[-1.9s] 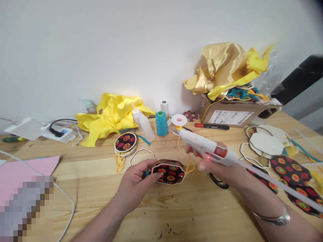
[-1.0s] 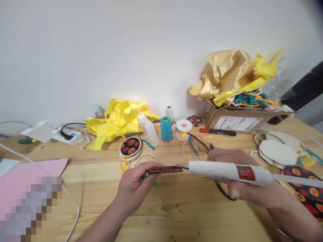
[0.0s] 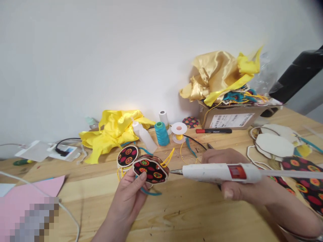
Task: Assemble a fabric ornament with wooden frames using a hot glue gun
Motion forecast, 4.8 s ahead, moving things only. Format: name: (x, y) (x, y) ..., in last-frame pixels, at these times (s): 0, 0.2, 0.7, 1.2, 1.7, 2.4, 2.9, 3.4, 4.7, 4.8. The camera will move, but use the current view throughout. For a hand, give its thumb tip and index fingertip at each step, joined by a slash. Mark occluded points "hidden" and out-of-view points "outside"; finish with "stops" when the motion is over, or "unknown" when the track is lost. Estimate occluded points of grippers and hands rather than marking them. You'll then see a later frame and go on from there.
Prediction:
white hot glue gun: (221, 173) (221, 174) (216, 173) (215, 175) (215, 177) (215, 178) (216, 179) (214, 162) (206, 171) (204, 170)
scalloped fabric ornament with wooden frame: (151, 169) (151, 171) (157, 175) (157, 175) (157, 175) (157, 175) (156, 174) (165, 182) (168, 188) (168, 187)
left hand: (148, 172)/(147, 163) (149, 172)/(147, 161) (153, 176)/(154, 166) (154, 176)/(155, 163) (154, 175)/(155, 162) (153, 175)/(155, 162) (153, 173)/(154, 160) (161, 182)/(161, 170) (164, 188)/(166, 174) (163, 187)/(165, 173)
right hand: (224, 201)/(232, 183) (223, 202)/(231, 183) (216, 196)/(228, 185) (211, 200)/(223, 187) (206, 203)/(220, 186) (204, 203)/(222, 187) (208, 204)/(227, 187) (191, 182)/(191, 162) (183, 183)/(188, 178) (182, 182)/(187, 177)

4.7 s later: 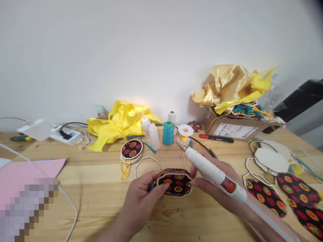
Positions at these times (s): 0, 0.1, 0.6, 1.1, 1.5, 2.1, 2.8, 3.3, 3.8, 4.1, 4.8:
white hot glue gun: (213, 173) (212, 171) (210, 167) (209, 166) (209, 178) (209, 181) (202, 182) (200, 188) (199, 179) (202, 167) (207, 159)
scalloped fabric ornament with wooden frame: (174, 184) (174, 183) (173, 180) (173, 179) (176, 182) (177, 184) (179, 189) (179, 193) (176, 193) (177, 187) (178, 178)
left hand: (169, 183)/(172, 171) (169, 182)/(171, 170) (168, 180)/(171, 166) (169, 179)/(171, 168) (167, 186)/(176, 178) (168, 188)/(178, 181) (172, 192)/(182, 185) (175, 195)/(177, 178) (172, 190)/(167, 168) (167, 177)/(162, 160) (174, 179)/(173, 172)
right hand: (190, 181)/(195, 177) (189, 180)/(194, 176) (187, 177)/(191, 173) (188, 178)/(192, 172) (187, 187)/(189, 174) (187, 186)/(191, 179) (184, 197)/(188, 180) (186, 190)/(190, 185) (186, 186)/(189, 180) (187, 177)/(190, 174) (188, 169)/(193, 168)

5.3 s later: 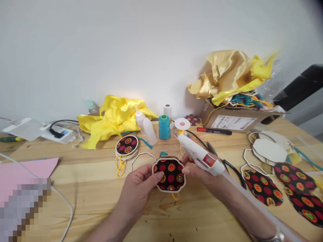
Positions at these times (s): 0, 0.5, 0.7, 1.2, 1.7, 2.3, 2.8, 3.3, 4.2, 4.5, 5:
white hot glue gun: (200, 154) (214, 165) (213, 171) (218, 176) (220, 183) (217, 181) (217, 188) (215, 192) (224, 147) (217, 153) (217, 154)
scalloped fabric ornament with wooden frame: (169, 174) (156, 168) (153, 168) (156, 175) (156, 177) (155, 175) (155, 171) (155, 168) (154, 161) (156, 163) (162, 169)
left hand: (164, 172)/(165, 169) (152, 166)/(156, 159) (149, 166)/(154, 157) (151, 171)/(155, 167) (149, 172)/(153, 169) (147, 171)/(154, 167) (147, 167)/(153, 160) (149, 165)/(152, 158) (150, 159)/(152, 154) (153, 160)/(154, 158) (157, 166)/(159, 165)
right hand: (182, 167)/(186, 162) (216, 184)/(201, 177) (217, 195)/(208, 187) (222, 201)/(218, 190) (228, 217)/(221, 195) (222, 213)/(218, 193) (209, 216)/(216, 193) (200, 209)/(210, 187) (220, 156)/(218, 156) (216, 153)/(219, 156) (215, 144)/(217, 151)

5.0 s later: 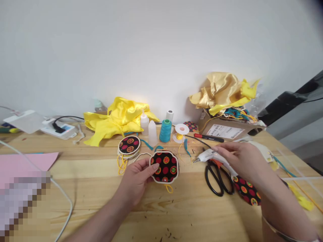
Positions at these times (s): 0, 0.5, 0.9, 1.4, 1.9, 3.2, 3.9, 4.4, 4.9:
scalloped fabric ornament with wooden frame: (164, 167) (165, 168) (168, 171) (168, 171) (168, 171) (171, 184) (165, 164) (168, 166) (176, 179)
left hand: (160, 163)/(161, 164) (161, 165)/(162, 164) (164, 168)/(165, 166) (164, 168)/(165, 167) (164, 168)/(165, 166) (165, 171)/(165, 173) (156, 158)/(156, 157) (158, 161)/(157, 160) (151, 155)/(151, 152)
right hand: (211, 148)/(211, 155) (176, 162)/(171, 163) (177, 163)/(175, 166) (178, 163)/(176, 167) (178, 163)/(176, 167) (178, 172)/(179, 177) (174, 160)/(170, 163) (177, 158)/(176, 163) (182, 167)/(185, 174)

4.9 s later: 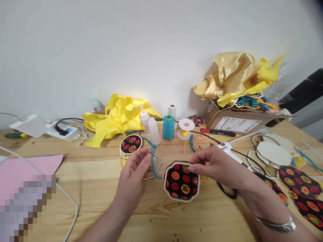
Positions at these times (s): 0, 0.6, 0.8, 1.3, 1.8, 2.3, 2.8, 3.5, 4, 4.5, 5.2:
scalloped fabric ornament with wooden frame: (182, 182) (185, 206) (167, 166) (166, 163) (167, 164) (170, 161) (173, 166) (130, 138) (130, 142) stops
left hand: (152, 156)/(153, 152) (179, 192)/(183, 195) (162, 163)/(165, 163) (156, 159)/(160, 154) (157, 161)/(162, 156) (162, 163)/(165, 156) (165, 165)/(168, 161) (124, 144)/(125, 142) (126, 142)/(123, 140) (122, 145)/(122, 142) (139, 145)/(116, 137)
right hand: (188, 168)/(191, 176) (184, 181)/(183, 180) (186, 147)/(182, 145) (174, 157)/(171, 159) (177, 158)/(176, 165) (180, 155)/(181, 163) (184, 149)/(182, 153) (190, 145)/(191, 155) (187, 147)/(190, 157) (187, 147)/(189, 157) (176, 163)/(172, 164)

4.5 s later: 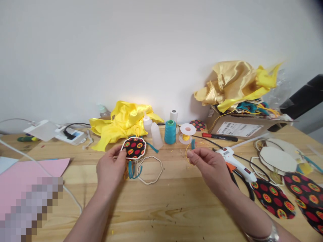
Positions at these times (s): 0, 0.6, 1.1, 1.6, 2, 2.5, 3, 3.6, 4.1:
scalloped fabric ornament with wooden frame: (134, 148) (132, 148) (133, 147) (132, 150) (131, 151) (129, 150) (125, 151) stops
empty scalloped wooden frame: (150, 170) (150, 170) (151, 172) (168, 172) (178, 163) (175, 166) stops
left hand: (126, 149)/(126, 146) (142, 149)/(120, 141) (144, 152)/(119, 141) unknown
right hand: (188, 152)/(190, 162) (178, 167)/(174, 168) (166, 194)/(157, 186) (173, 187)/(171, 188) (180, 174)/(179, 175) (179, 178)/(177, 178) (222, 202)/(223, 208) (275, 190)/(271, 186) unknown

